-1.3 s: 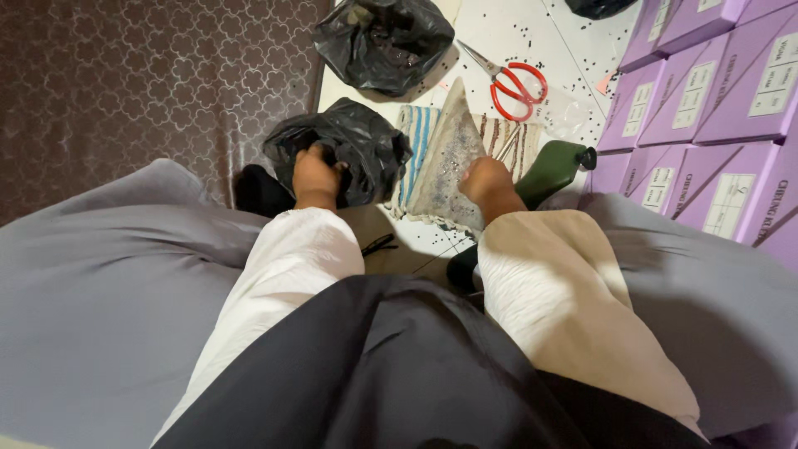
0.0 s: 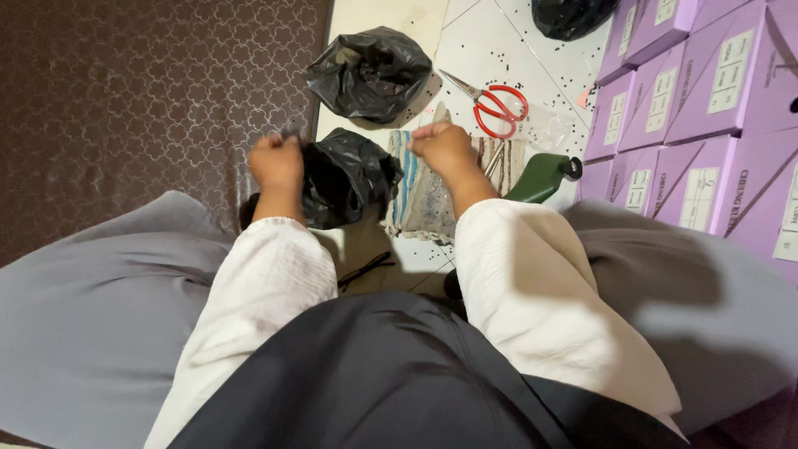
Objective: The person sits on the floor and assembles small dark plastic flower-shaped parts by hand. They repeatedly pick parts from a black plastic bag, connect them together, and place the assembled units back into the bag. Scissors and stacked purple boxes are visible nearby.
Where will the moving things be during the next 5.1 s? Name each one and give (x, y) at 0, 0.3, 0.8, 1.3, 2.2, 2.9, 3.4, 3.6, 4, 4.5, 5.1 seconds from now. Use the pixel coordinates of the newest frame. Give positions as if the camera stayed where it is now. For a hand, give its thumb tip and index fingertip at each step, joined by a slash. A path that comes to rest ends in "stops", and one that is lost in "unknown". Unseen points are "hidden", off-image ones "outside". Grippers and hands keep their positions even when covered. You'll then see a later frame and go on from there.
small dark flower-shaped plastic part: (291, 135) (351, 97) (391, 83) (400, 83) (399, 91) (410, 90) (414, 92) (415, 90) (403, 99) (362, 77) hidden
left hand: (299, 134)/(291, 134) (348, 95)/(349, 94) (391, 94)/(400, 90) (398, 94)/(407, 94) (401, 99)/(407, 101) (410, 101)/(414, 97) (410, 104)/(414, 100) (411, 104)/(415, 97) (397, 106)/(400, 103) (359, 78)/(358, 71) (381, 102)/(375, 97)
right hand: (411, 146)/(415, 139) (396, 97)/(395, 89) (403, 91)/(400, 87) (408, 95)/(407, 90) (410, 98)/(409, 94) (418, 97)/(419, 93) (419, 98)/(418, 89) (420, 95)/(420, 93) (419, 99)/(409, 99) (423, 153)/(419, 152) (475, 156)/(476, 172)

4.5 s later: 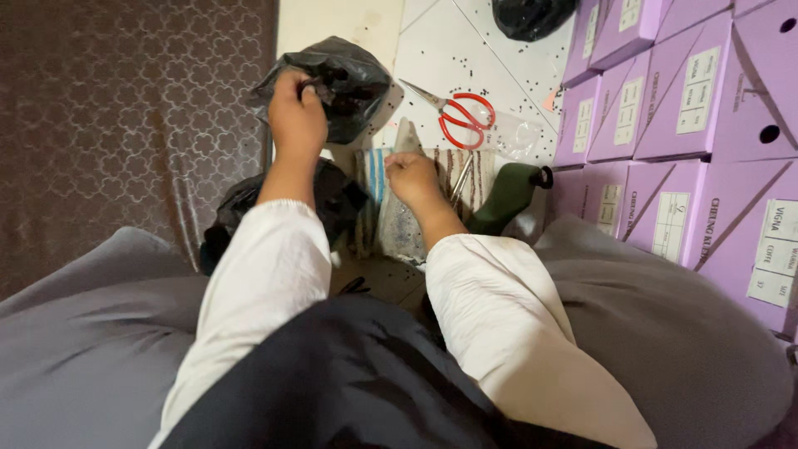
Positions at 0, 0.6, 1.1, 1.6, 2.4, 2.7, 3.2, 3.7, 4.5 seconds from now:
small dark flower-shaped plastic part: hidden hidden hidden hidden hidden (311, 134) (355, 102) (370, 91) (374, 97)
left hand: (312, 91)/(309, 82) (339, 111)/(332, 106) (307, 151)/(309, 160) (288, 202)/(283, 190) (275, 192)/(264, 180) (314, 142)/(314, 131) (349, 111)/(341, 88) (367, 102)/(371, 92) (370, 111)/(369, 97)
right hand: (388, 163)/(385, 162) (442, 163)/(445, 179) (411, 209)/(419, 201) (410, 203)/(416, 197) (398, 183)/(407, 179) (387, 132)/(387, 133) (390, 95)/(390, 90) (380, 100)/(380, 93) (382, 106)/(380, 100)

